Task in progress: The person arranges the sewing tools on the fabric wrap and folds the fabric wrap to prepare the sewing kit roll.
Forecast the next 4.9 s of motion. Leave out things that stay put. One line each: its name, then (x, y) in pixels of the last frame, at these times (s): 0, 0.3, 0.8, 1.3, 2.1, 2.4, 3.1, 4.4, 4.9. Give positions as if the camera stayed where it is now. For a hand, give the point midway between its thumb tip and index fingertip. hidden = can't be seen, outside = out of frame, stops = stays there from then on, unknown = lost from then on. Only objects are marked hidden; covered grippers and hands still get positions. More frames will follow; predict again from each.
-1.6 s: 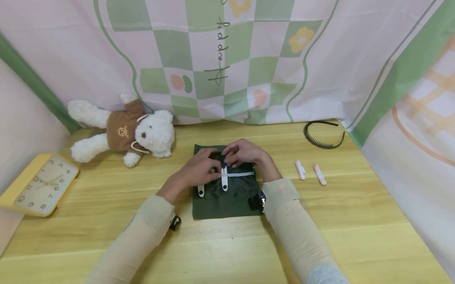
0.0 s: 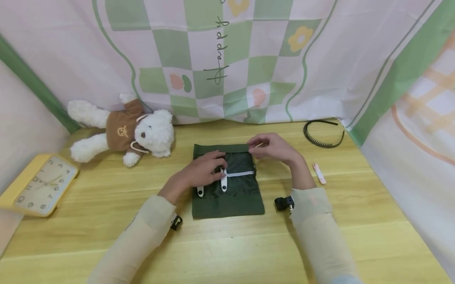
pale pink stick-shaped sewing tool: (300, 170) (300, 170) (300, 170) (300, 170) (300, 170) (300, 170) (296, 155) (259, 150) (246, 150)
right hand: (258, 147) (269, 146) (287, 147) (299, 156) (304, 162) (304, 163) (302, 144) (269, 140) (256, 139)

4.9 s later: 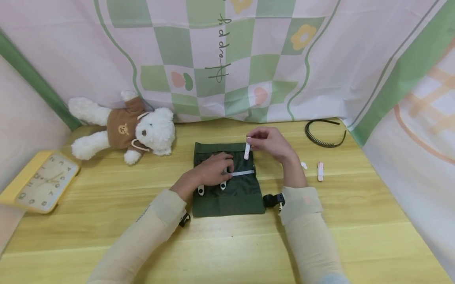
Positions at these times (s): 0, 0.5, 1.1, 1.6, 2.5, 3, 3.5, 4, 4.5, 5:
pale pink stick-shaped sewing tool: (247, 149) (243, 152) (236, 158) (235, 164) (235, 172) (235, 175) stops
left hand: (241, 176) (241, 176) (241, 174) (239, 173) (237, 171) (237, 172) (238, 173) (242, 174) (248, 171) (248, 169)
right hand: (257, 139) (252, 142) (245, 149) (243, 155) (241, 162) (242, 165) (242, 165) (249, 152) (267, 148) (288, 150)

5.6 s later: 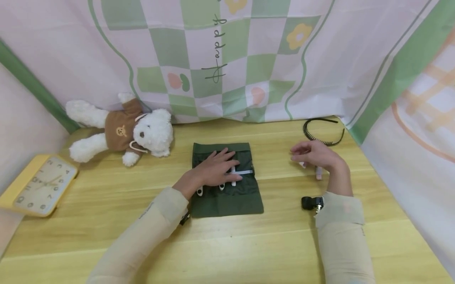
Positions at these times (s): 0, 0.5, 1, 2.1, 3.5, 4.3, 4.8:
small white needle threader: (302, 164) hidden hidden (281, 154) (243, 157) (241, 158) (241, 161)
right hand: (300, 155) (306, 160) (307, 161) (291, 151) (255, 154) (252, 155) (250, 157)

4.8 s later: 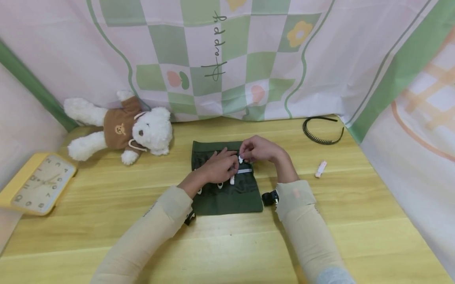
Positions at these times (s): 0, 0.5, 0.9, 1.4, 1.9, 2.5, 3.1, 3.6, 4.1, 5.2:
pink and white stick-shaped sewing tool: (321, 169) (321, 169) (321, 169) (321, 169) (321, 169) (321, 169) (321, 169) (321, 169) (321, 169) (305, 162)
right hand: (250, 156) (250, 158) (249, 160) (248, 162) (251, 158) (270, 148) (301, 145) (321, 149) (328, 154) (321, 157)

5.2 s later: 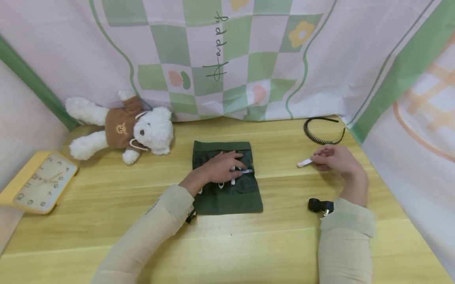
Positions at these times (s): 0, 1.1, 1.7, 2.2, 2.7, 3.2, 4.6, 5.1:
pink and white stick-shaped sewing tool: (306, 163) (285, 155) (272, 155) (264, 151) (258, 150) (253, 151) (249, 157) (248, 158)
right hand: (322, 158) (299, 147) (284, 146) (276, 143) (270, 143) (265, 143) (257, 153) (257, 155)

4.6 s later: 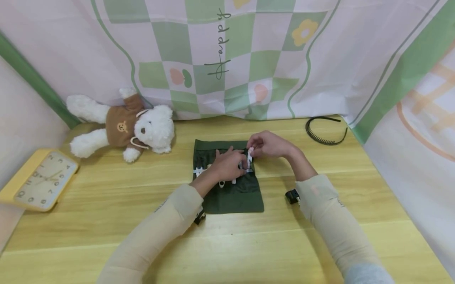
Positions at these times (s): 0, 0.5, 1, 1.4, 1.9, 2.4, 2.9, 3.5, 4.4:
pink and white stick-shaped sewing tool: (250, 156) (249, 158) (248, 166) (249, 169) stops
left hand: (256, 171) (254, 170) (253, 169) (252, 169) (253, 169) (256, 167) (241, 156) (220, 143) (211, 140)
right hand: (259, 152) (258, 154) (257, 158) (257, 160) (257, 162) (255, 159) (262, 152) (268, 172) (270, 194)

